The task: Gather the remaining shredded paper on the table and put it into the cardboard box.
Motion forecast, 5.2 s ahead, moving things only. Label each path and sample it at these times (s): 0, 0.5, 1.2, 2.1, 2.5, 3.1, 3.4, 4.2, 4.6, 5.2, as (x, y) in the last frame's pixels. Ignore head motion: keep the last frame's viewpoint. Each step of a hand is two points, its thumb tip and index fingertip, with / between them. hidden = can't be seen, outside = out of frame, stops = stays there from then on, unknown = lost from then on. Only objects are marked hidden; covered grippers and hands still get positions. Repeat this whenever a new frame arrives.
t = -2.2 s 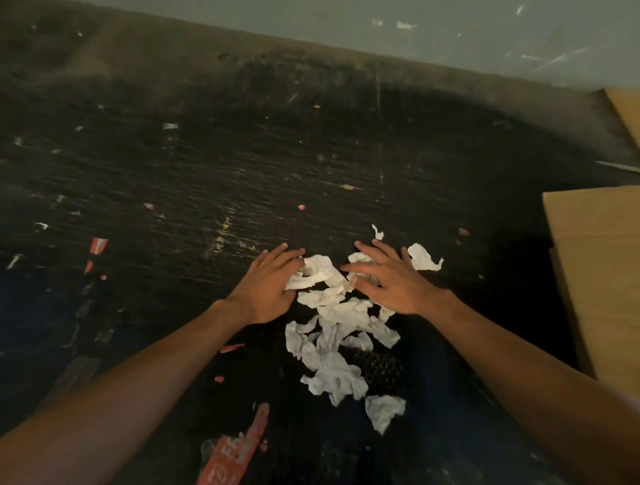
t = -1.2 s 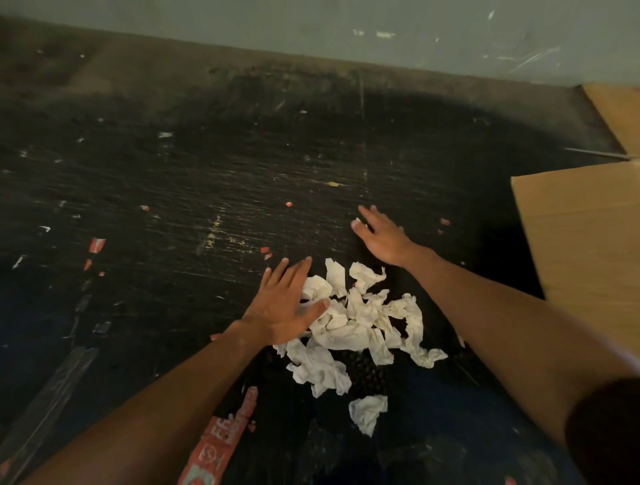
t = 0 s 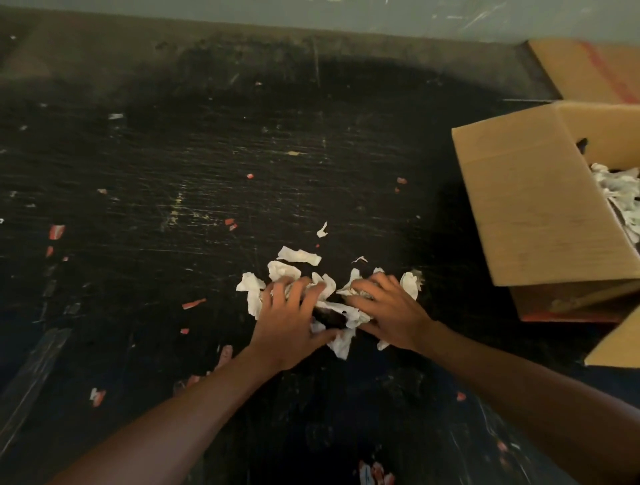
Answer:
bunch of white and black paper scraps: (285, 290) (285, 260) (249, 255) (311, 302) (320, 313) (321, 284) (333, 253) (266, 263) (273, 277) (246, 236)
bunch of white paper scraps: (368, 298) (356, 260) (317, 241) (371, 298) (368, 324) (365, 270) (364, 285) (360, 287) (364, 276) (449, 174)
left hand: (340, 332)/(320, 288) (293, 264)/(289, 253) (250, 238)/(245, 233) (324, 304)/(338, 270) (340, 315)/(334, 297) (334, 287)/(327, 277) (337, 258)/(334, 246) (286, 260)/(258, 240) (283, 279)/(270, 262) (260, 214)/(259, 230)
right hand: (355, 321)/(347, 301) (345, 264)/(348, 256) (312, 250)/(314, 237) (365, 301)/(358, 273) (368, 336)/(365, 308) (363, 282)/(365, 257) (372, 292)/(362, 269) (371, 291)/(362, 270) (360, 287)/(364, 268) (441, 183)/(447, 186)

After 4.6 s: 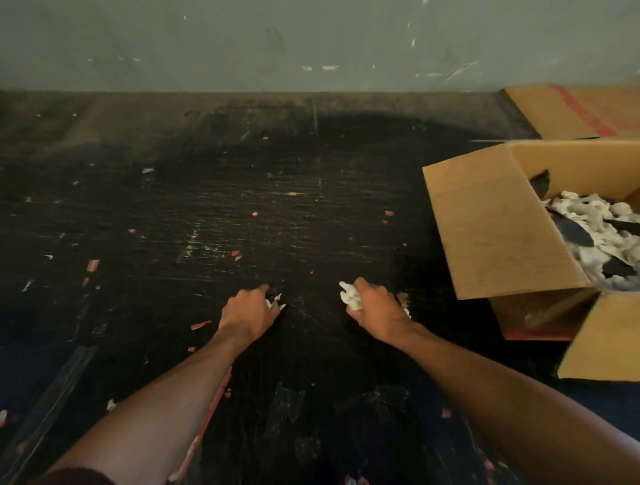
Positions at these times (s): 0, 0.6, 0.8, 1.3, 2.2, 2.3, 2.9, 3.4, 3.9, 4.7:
bunch of white and black paper scraps: (272, 302) (242, 261) (255, 234) (415, 322) (614, 188) (604, 198) (566, 222) hidden hidden hidden
bunch of white paper scraps: (353, 298) (401, 203) (463, 168) outside outside outside (592, 215) hidden hidden hidden
left hand: (279, 301)/(268, 287) (249, 241)/(249, 254) (263, 214)/(263, 231) (502, 331)/(479, 363) outside outside/(625, 178) (606, 281)/(589, 252) outside/(613, 272) outside/(634, 205) (590, 219)/(569, 194)
right hand: (348, 308)/(352, 291) (391, 211)/(396, 213) (459, 178)/(461, 178) outside outside outside (614, 268)/(586, 246) outside outside (604, 224)/(599, 205)

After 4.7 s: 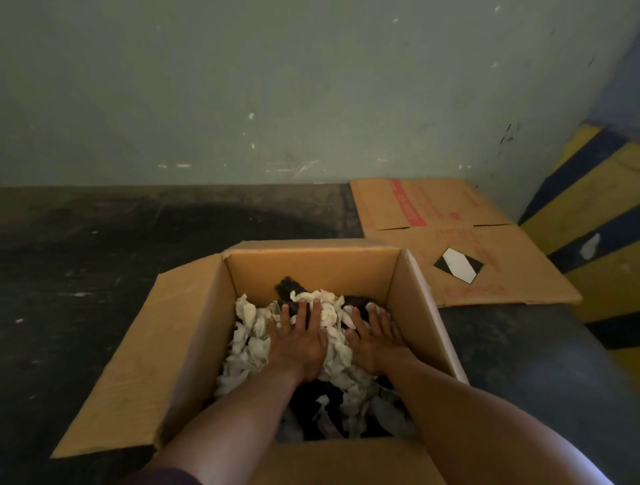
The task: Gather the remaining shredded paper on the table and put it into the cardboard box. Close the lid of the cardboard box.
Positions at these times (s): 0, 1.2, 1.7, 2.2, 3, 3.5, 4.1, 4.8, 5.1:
brown cardboard box with flaps: (320, 375) (320, 375) (320, 375) (320, 375) (320, 375) (325, 377) (321, 375) (329, 352) (331, 351)
left hand: (325, 326)/(315, 298) (299, 399)/(296, 357) (191, 356)/(170, 318) (56, 387)/(65, 388) (246, 396)/(204, 309) (303, 466)/(300, 398) (205, 384)/(230, 366) (244, 321)/(213, 299) (235, 318)/(210, 297)
right hand: (348, 330)/(356, 306) (351, 403)/(351, 360) (509, 369)/(518, 348) (590, 398)/(562, 387) (372, 415)/(375, 354) (484, 443)/(436, 400) (459, 481)/(440, 415) (380, 251)/(402, 239) (373, 226)/(392, 228)

